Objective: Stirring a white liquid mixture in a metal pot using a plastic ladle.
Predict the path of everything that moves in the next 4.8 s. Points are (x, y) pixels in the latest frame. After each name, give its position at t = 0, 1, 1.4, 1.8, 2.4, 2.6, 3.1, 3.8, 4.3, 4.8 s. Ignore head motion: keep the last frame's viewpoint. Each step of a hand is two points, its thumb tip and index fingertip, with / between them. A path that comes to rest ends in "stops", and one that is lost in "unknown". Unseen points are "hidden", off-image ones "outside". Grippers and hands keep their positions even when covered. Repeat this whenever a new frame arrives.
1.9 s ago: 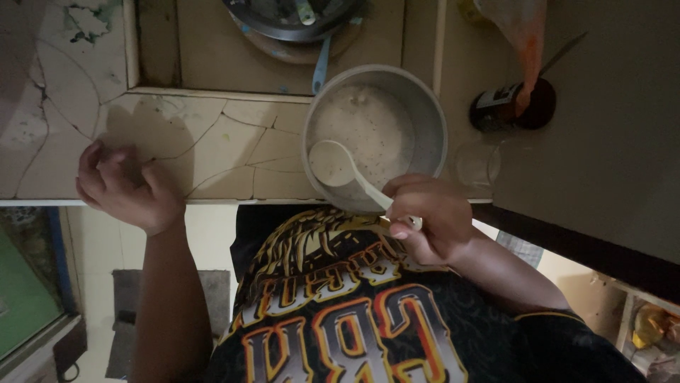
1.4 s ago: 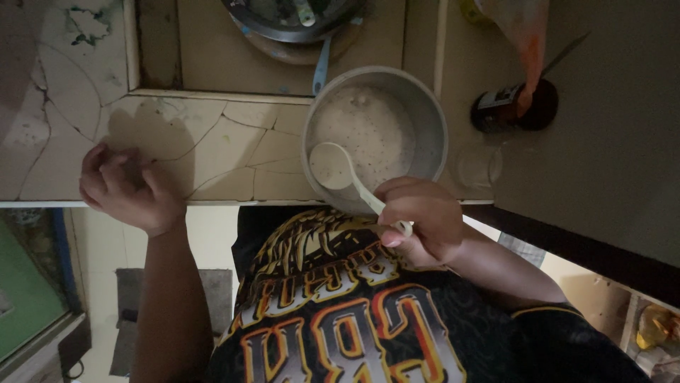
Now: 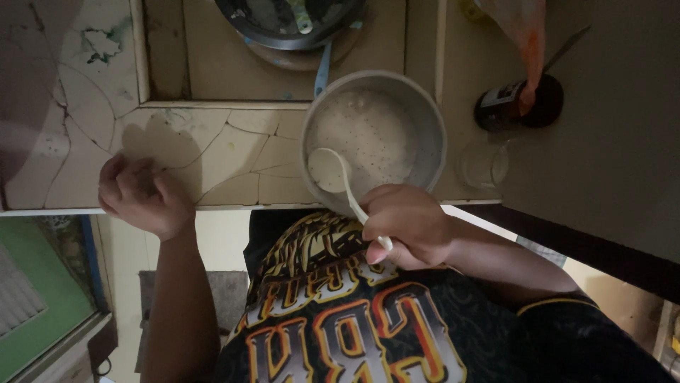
white plastic ladle: (347, 186) (351, 193) (369, 175) (467, 73) (464, 6) outside (471, 9) (414, 125) (404, 109) (387, 104)
right hand: (371, 264)/(371, 237) (376, 270)/(384, 250) (454, 207)/(448, 187) (464, 152)/(462, 143) (480, 74)/(468, 74) (494, 69)/(478, 66) (554, 96)/(545, 91) (459, 119)/(462, 113) (446, 99)/(446, 95) (433, 89)/(433, 89)

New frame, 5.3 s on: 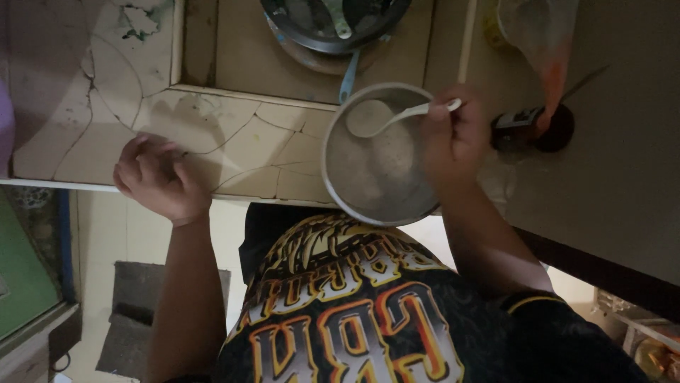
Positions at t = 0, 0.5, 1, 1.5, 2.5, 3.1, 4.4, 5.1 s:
white plastic ladle: (396, 117) (381, 138) (408, 138) (419, 140) (461, 122) (471, 41) (435, 146) (422, 177)
right hand: (440, 108)/(438, 107) (426, 155)/(421, 147) (461, 188)/(456, 166) (461, 203)/(461, 180) (554, 187)/(549, 167) (482, 125)/(480, 121) (480, 151)/(470, 147) (460, 170)/(453, 168)

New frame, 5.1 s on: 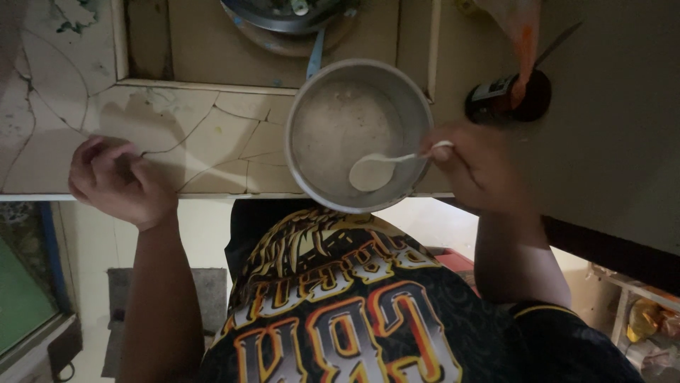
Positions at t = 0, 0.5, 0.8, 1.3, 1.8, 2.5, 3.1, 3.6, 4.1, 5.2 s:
white plastic ladle: (395, 161) (418, 127) (419, 120) (387, 157) (399, 141) (402, 110) (412, 123) (404, 149) (405, 154) (411, 147)
right hand: (433, 150)/(427, 149) (463, 116)/(458, 116) (465, 110)/(459, 114) (436, 140)/(427, 141) (459, 143)/(449, 139) (450, 136)/(447, 130) (460, 125)/(450, 127) (458, 123)/(447, 131) (472, 131)/(456, 138) (488, 132)/(468, 131)

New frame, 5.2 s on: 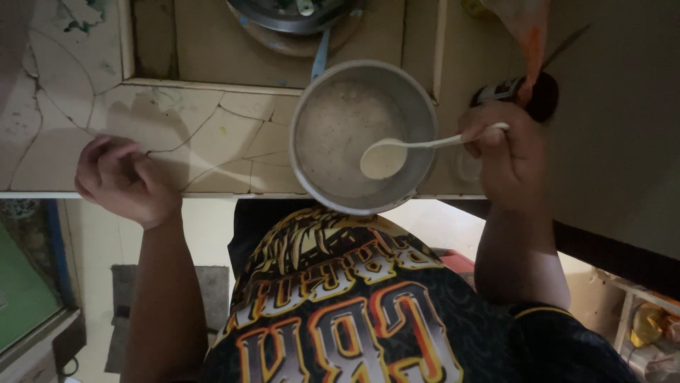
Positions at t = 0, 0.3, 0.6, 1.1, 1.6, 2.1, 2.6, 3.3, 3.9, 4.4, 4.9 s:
white plastic ladle: (414, 146) (415, 144) (415, 145) (417, 144) (421, 138) (511, 32) (499, 22) (400, 112) (409, 131) (413, 142) (382, 157)
right hand: (494, 132)/(473, 131) (496, 133)/(474, 131) (494, 138)/(475, 134) (495, 139)/(474, 135) (498, 123)/(481, 127) (545, 85)/(527, 61) (494, 90)/(483, 79) (443, 137)/(433, 136) (452, 137)/(450, 137) (453, 113)/(451, 122) (415, 133)/(416, 134)

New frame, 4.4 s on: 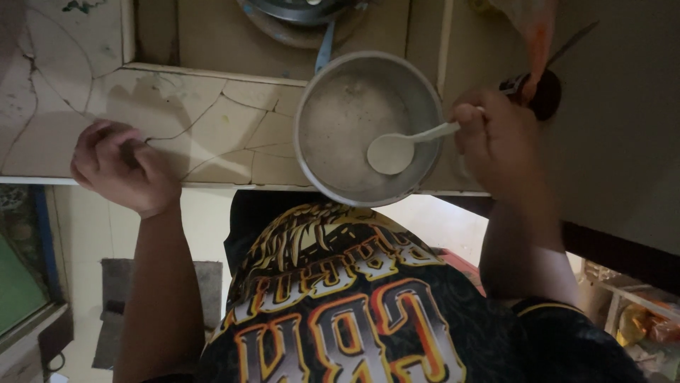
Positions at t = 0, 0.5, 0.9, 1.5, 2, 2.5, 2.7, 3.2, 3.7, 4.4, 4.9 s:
white plastic ladle: (418, 138) (387, 153) (416, 118) (386, 94) (349, 134) (350, 144) (346, 150) (344, 159) (377, 129) (405, 108) (428, 123)
left hand: (134, 149)/(136, 135) (133, 146)/(135, 136) (136, 149)/(135, 137) (133, 146)/(132, 137) (134, 146)/(135, 138) (131, 147)/(132, 136) (130, 146)/(131, 138) (129, 150)/(131, 139) (135, 144)/(133, 137) (129, 152)/(133, 141) (145, 160)/(136, 141)
right hand: (460, 109)/(456, 118) (421, 129)/(422, 130) (456, 116)/(463, 112) (431, 71)/(436, 69) (373, 140)/(378, 133) (382, 160)/(386, 163) (370, 181)/(383, 188) (363, 203)/(382, 204) (417, 171)/(415, 168) (448, 144)/(443, 144) (464, 184)/(461, 171)

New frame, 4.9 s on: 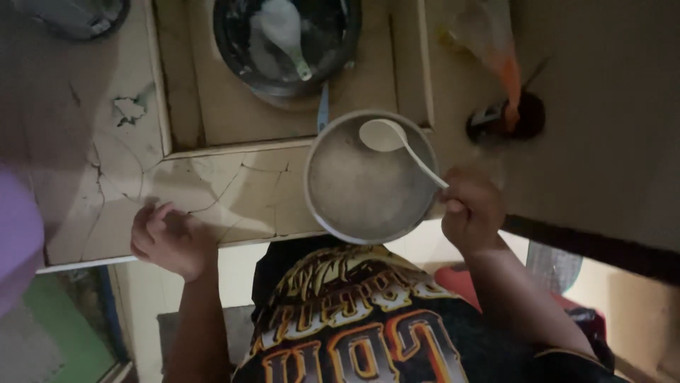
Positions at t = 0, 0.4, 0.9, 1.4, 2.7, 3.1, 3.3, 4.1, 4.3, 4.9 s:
white plastic ladle: (408, 150) (439, 147) (452, 183) (455, 179) (420, 131) (403, 140) (390, 155) (386, 178) (386, 180) (393, 188)
left hand: (180, 220)/(172, 206) (198, 216)/(179, 206) (213, 216)/(201, 207) (220, 217)/(213, 211) (220, 223)/(215, 218) (218, 220)/(214, 216) (219, 221)/(213, 214) (220, 216)/(215, 214) (221, 214)/(213, 213) (226, 216)/(221, 211)
right hand: (450, 198)/(448, 187) (479, 179)/(482, 178) (510, 168)/(511, 171) (505, 147)/(511, 151) (460, 109)/(466, 110) (418, 144)/(426, 139) (400, 167)/(406, 164) (407, 211)/(406, 216) (404, 220)/(406, 224) (384, 228)/(402, 223)

